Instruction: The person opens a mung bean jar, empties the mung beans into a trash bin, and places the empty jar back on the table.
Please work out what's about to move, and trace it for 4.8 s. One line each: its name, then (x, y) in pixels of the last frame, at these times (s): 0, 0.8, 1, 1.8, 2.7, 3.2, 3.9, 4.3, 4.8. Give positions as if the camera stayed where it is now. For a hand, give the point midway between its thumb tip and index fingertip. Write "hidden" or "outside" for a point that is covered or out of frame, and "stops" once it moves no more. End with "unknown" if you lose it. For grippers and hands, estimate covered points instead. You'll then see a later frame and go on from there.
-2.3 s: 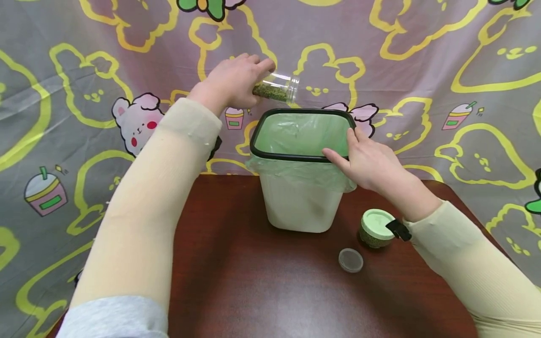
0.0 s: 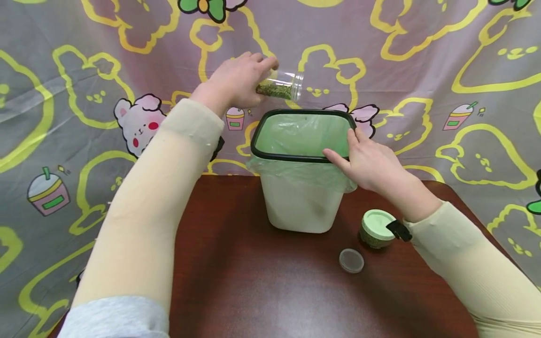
clear plastic jar: (279, 84) (273, 93) (272, 93) (275, 87) (279, 85) (277, 90) (276, 93) (278, 86) (277, 92)

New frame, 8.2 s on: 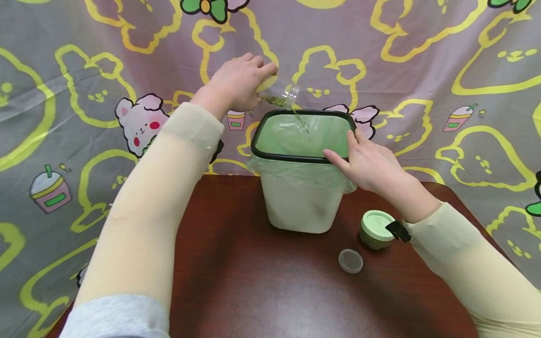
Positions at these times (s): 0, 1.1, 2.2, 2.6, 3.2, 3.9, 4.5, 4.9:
left hand: (266, 84) (267, 81) (268, 79) (270, 72) (269, 78) (264, 81) (266, 80) (269, 73)

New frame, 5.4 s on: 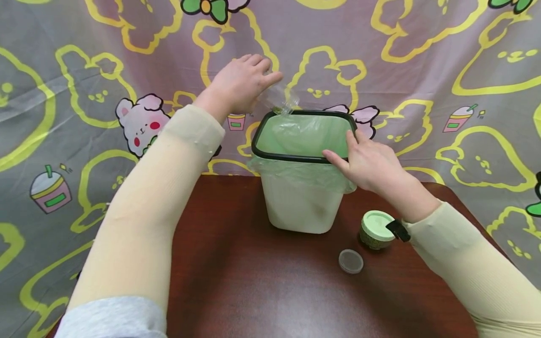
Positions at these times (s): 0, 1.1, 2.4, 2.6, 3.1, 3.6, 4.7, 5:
clear plastic jar: (277, 96) (280, 90) (281, 94) (282, 97) (284, 85) (284, 95) (265, 88) (243, 88)
left hand: (268, 83) (269, 76) (272, 77) (271, 80) (273, 68) (272, 75) (259, 92) (241, 102)

